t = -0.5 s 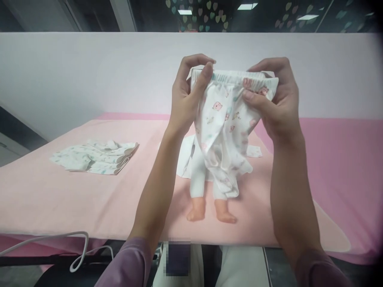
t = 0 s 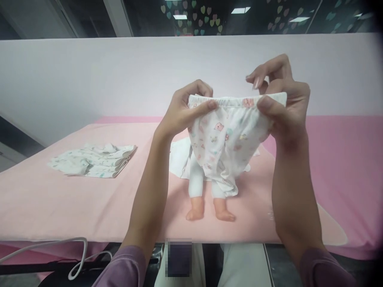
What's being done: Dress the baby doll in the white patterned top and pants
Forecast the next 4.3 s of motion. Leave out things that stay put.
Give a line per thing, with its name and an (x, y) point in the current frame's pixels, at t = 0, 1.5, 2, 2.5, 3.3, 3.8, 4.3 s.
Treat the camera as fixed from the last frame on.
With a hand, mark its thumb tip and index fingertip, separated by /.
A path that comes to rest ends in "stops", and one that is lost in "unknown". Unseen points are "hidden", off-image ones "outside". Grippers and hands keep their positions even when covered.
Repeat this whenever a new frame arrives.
white patterned baby pants: (227, 137) (226, 142) (232, 124) (235, 112) (203, 218) (202, 202) (210, 196)
left hand: (222, 97)/(204, 102) (220, 99)/(211, 106) unknown
right hand: (251, 103)/(261, 114) (224, 132)/(217, 123) (246, 96)/(230, 97) (254, 85)/(228, 109) (207, 211)/(206, 199) (209, 197)/(208, 194) (219, 172)/(212, 165)

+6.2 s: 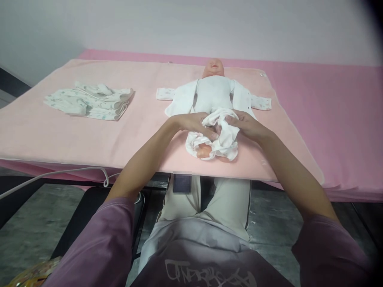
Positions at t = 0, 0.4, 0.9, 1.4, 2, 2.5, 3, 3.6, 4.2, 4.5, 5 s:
left hand: (216, 141)/(213, 136) (222, 128)/(211, 132) (221, 124)/(222, 124) (221, 120)/(218, 127) (222, 142)/(228, 131) (207, 141)/(216, 134) (208, 126)/(201, 129) (216, 136)/(219, 132) (215, 139)/(221, 134) (211, 148)/(213, 143) (223, 136)/(227, 134)
right hand: (225, 119)/(216, 123) (227, 120)/(218, 122) (226, 121)/(220, 124) (226, 111)/(218, 116) (221, 111)/(221, 118) (228, 130)/(220, 136) (227, 125)/(221, 133) (224, 148)/(215, 144) (236, 159)/(222, 147) (227, 139)/(218, 137) (228, 137)/(227, 135)

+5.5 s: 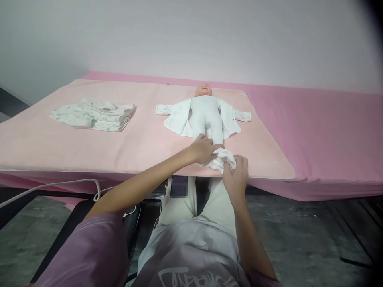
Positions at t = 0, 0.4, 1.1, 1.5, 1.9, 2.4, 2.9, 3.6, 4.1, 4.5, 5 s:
white patterned baby pants: (220, 159) (218, 153) (209, 149) (208, 144) (207, 139) (203, 137) stops
left hand: (217, 154)/(221, 150) (211, 146)/(220, 141) (207, 136)/(198, 143) (201, 128)/(197, 134) (190, 115)/(195, 121) (207, 114)/(198, 116) (197, 107)/(190, 117) (195, 109)/(189, 116) unknown
right hand: (228, 164)/(229, 162) (223, 153)/(223, 153) (213, 130)/(222, 138) (218, 126)/(218, 132) (225, 116)/(218, 122) (206, 108)/(218, 116) (212, 110)/(218, 119) (212, 110)/(220, 119) (215, 105)/(221, 114) (209, 108)/(217, 108) (216, 103)/(214, 109)

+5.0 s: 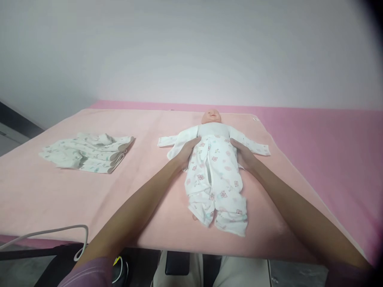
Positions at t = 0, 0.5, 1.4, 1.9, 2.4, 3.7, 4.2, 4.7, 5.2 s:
white patterned baby pants: (214, 180) (217, 176) (214, 166) (213, 165) (212, 163) (212, 167) (211, 163) (212, 179) (220, 181)
left hand: (203, 137)/(206, 143) (213, 135)/(203, 142) (205, 131)/(201, 138) (205, 128)/(201, 134) (210, 126)/(204, 132) (200, 128)/(199, 131) (188, 206)/(188, 198) (179, 231)/(179, 228) (215, 220)/(218, 221)
right hand: (228, 139)/(225, 144) (218, 138)/(226, 141) (223, 133)/(227, 139) (220, 132)/(224, 138) (218, 129)/(224, 134) (225, 128)/(228, 133) (203, 214)/(205, 209) (220, 226)/(220, 220) (251, 231)/(246, 228)

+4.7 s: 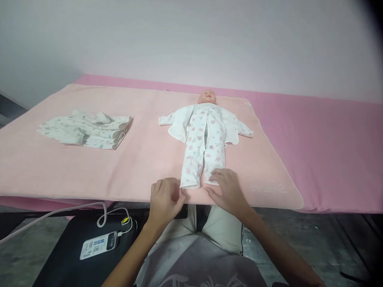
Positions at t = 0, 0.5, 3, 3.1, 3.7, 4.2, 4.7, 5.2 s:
left hand: (179, 190)/(178, 187) (206, 182)/(208, 183) (192, 151)/(190, 154) (188, 144)/(186, 148) (179, 115)/(176, 118) (187, 145)/(185, 137) (185, 150)/(177, 155) (207, 122)/(209, 121)
right hand: (209, 186)/(210, 182) (231, 188)/(227, 185) (220, 154)/(215, 152) (226, 148)/(224, 150) (247, 118)/(249, 124) (224, 146)/(227, 143) (227, 152)/(237, 157) (212, 124)/(212, 122)

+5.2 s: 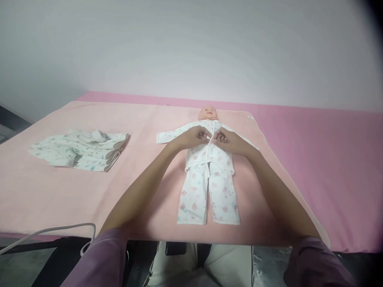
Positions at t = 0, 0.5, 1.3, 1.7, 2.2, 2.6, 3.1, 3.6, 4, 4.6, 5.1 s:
left hand: (209, 141)/(211, 139) (209, 142)/(208, 144) (214, 143)/(206, 145) (213, 141)/(206, 143) (210, 132)/(207, 133) (210, 132)/(206, 135) (209, 131)/(203, 134) (216, 129)/(201, 131) (213, 128)/(202, 133) (206, 121)/(208, 120) (209, 119)/(211, 120)
right hand: (214, 143)/(215, 141) (213, 141)/(215, 141) (207, 143)/(215, 142) (216, 139)/(216, 144) (216, 131)/(212, 127) (215, 127)/(215, 125) (212, 130)/(216, 126) (211, 131)/(217, 128) (214, 127)/(215, 131) (215, 122)/(215, 121) (211, 121)/(213, 119)

